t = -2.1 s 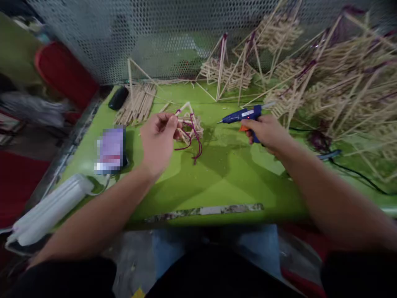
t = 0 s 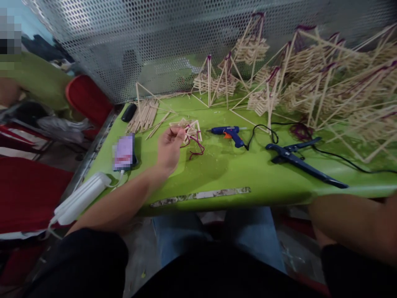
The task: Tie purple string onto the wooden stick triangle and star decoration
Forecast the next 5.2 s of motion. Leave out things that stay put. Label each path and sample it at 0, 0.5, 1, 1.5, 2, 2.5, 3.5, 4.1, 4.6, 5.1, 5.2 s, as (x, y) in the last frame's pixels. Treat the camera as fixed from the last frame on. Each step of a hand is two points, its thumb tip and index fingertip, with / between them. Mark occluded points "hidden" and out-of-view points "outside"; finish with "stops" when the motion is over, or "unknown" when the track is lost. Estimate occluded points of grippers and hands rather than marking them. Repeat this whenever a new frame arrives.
wooden stick triangle: (194, 130) (193, 129) (193, 129) (196, 130) (201, 134) (200, 135) (196, 134) (206, 149) (204, 151) (203, 144) (203, 143)
purple string: (197, 145) (196, 146) (193, 143) (195, 144) (197, 141) (197, 145) (200, 144) (214, 140) (210, 140) (202, 155) (201, 154)
left hand: (186, 129)/(182, 136) (185, 128)/(181, 135) (185, 129)/(182, 135) (187, 129)/(186, 134) (193, 136)/(190, 139) (192, 137)/(189, 138) (186, 133)/(185, 133) (199, 144)/(198, 146) (198, 145)/(196, 147) (195, 139)/(194, 143) (195, 138)/(193, 141)

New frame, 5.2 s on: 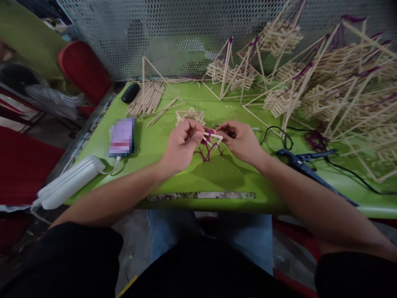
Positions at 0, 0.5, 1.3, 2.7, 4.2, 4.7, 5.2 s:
wooden stick triangle: (213, 139) (212, 134) (214, 130) (210, 140) (217, 151) (213, 148) (211, 144)
purple string: (208, 151) (206, 148) (208, 144) (209, 149) (216, 148) (204, 153) (203, 152)
left hand: (207, 132)/(202, 136) (204, 129)/(199, 130) (203, 131)/(198, 131) (202, 136)/(200, 139) (211, 142)/(204, 145) (208, 138)/(200, 143) (206, 134)/(198, 139)
right hand: (214, 133)/(218, 134) (216, 144)/(213, 146) (216, 139)/(212, 143) (224, 162)/(233, 172) (232, 119)/(237, 127) (210, 144)/(215, 148) (210, 142)/(211, 145)

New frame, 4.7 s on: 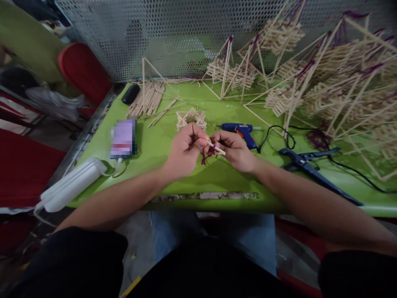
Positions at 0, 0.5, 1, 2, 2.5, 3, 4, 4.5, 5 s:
wooden stick triangle: (215, 149) (213, 145) (207, 134) (208, 133) (206, 134) (211, 137) (210, 134) (216, 137) (217, 139)
left hand: (211, 139)/(202, 143) (208, 135)/(200, 139) (201, 127)/(195, 132) (201, 128)/(195, 131) (200, 129)/(195, 134) (206, 134)/(209, 128) (210, 135)/(209, 127) (210, 140)/(206, 144) (211, 141)/(204, 148)
right hand: (212, 145)/(217, 149) (212, 143)/(213, 146) (215, 143)/(208, 141) (208, 148)/(209, 157) (205, 161)/(212, 171) (227, 152)/(230, 162) (217, 138)/(219, 147) (219, 148)/(222, 156) (222, 151)/(223, 160)

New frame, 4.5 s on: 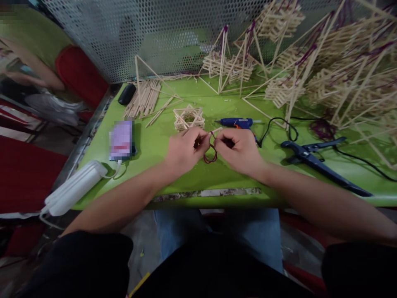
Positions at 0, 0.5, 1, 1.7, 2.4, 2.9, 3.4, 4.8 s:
wooden stick triangle: (214, 132) (216, 134) (216, 134) (216, 136) (222, 157) (223, 153) (222, 149) (218, 138)
purple string: (210, 151) (212, 151) (212, 151) (212, 151) (216, 162) (219, 160) (217, 158) (212, 153)
left hand: (208, 136)/(204, 141) (210, 138)/(203, 145) (211, 138)/(203, 145) (208, 139)/(204, 144) (217, 153)/(215, 155) (218, 150)/(216, 153) (215, 148)/(214, 151) (209, 137)/(205, 144)
right hand: (218, 144)/(222, 153) (221, 147)/(223, 156) (221, 147)/(226, 156) (220, 146)/(224, 154) (221, 143)/(221, 150) (222, 140)/(225, 146) (225, 137)/(230, 143) (230, 131)/(233, 137)

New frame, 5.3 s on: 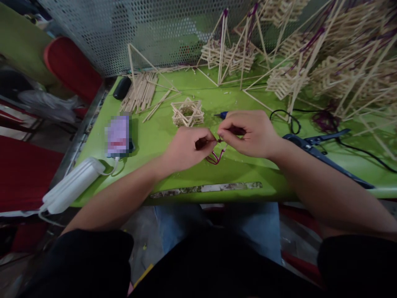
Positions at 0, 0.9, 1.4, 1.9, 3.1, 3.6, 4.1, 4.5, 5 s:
wooden stick triangle: (219, 145) (218, 130) (218, 129) (216, 137) (217, 136) (215, 125) (211, 112) (214, 110) (186, 84)
purple string: (215, 156) (212, 146) (213, 144) (215, 148) (214, 147) (211, 143) (206, 128) (211, 128) (200, 113)
left hand: (213, 143)/(209, 148) (210, 129)/(207, 136) (208, 129)/(210, 132) (211, 135)/(211, 140) (209, 134)/(210, 138) (204, 125)/(205, 130) (197, 119)/(197, 115) (199, 119)/(199, 116) (175, 95)/(173, 94)
right hand: (221, 132)/(222, 138) (223, 132)/(228, 139) (223, 138)/(227, 144) (219, 133)/(220, 142) (222, 128)/(222, 137) (217, 130)/(225, 137) (219, 131)/(229, 125) (206, 139)/(207, 141) (207, 136)/(209, 148)

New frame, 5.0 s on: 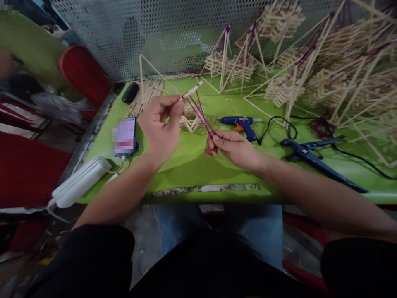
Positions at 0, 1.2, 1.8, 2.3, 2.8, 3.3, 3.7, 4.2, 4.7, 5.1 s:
wooden stick triangle: (192, 91) (218, 116) (157, 73) (159, 66) (176, 85) (159, 90) (144, 81) (169, 85) (163, 75) (149, 66)
purple string: (203, 117) (214, 134) (173, 105) (168, 118) (173, 119) (158, 121) (142, 109) (168, 113) (167, 111) (156, 97)
wooden stick star: (190, 119) (190, 119) (190, 119) (185, 123) (198, 146) (200, 144) (200, 146) (202, 144) (203, 142) (229, 98)
left hand: (182, 100)/(180, 100) (209, 124)/(203, 123) (156, 78)/(154, 85) (145, 85)/(153, 90) (158, 97)/(169, 102) (141, 95)/(154, 107) (135, 88)/(144, 95) (157, 96)/(164, 98) (156, 86)/(154, 90) (147, 88)/(144, 84)
right hand: (209, 138)/(211, 149) (220, 125)/(220, 122) (214, 126)/(208, 123) (190, 130)/(194, 123) (209, 160)/(209, 153) (204, 155)/(200, 138) (198, 170)/(188, 141) (219, 132)/(226, 140) (212, 136)/(224, 141) (249, 107)/(250, 116)

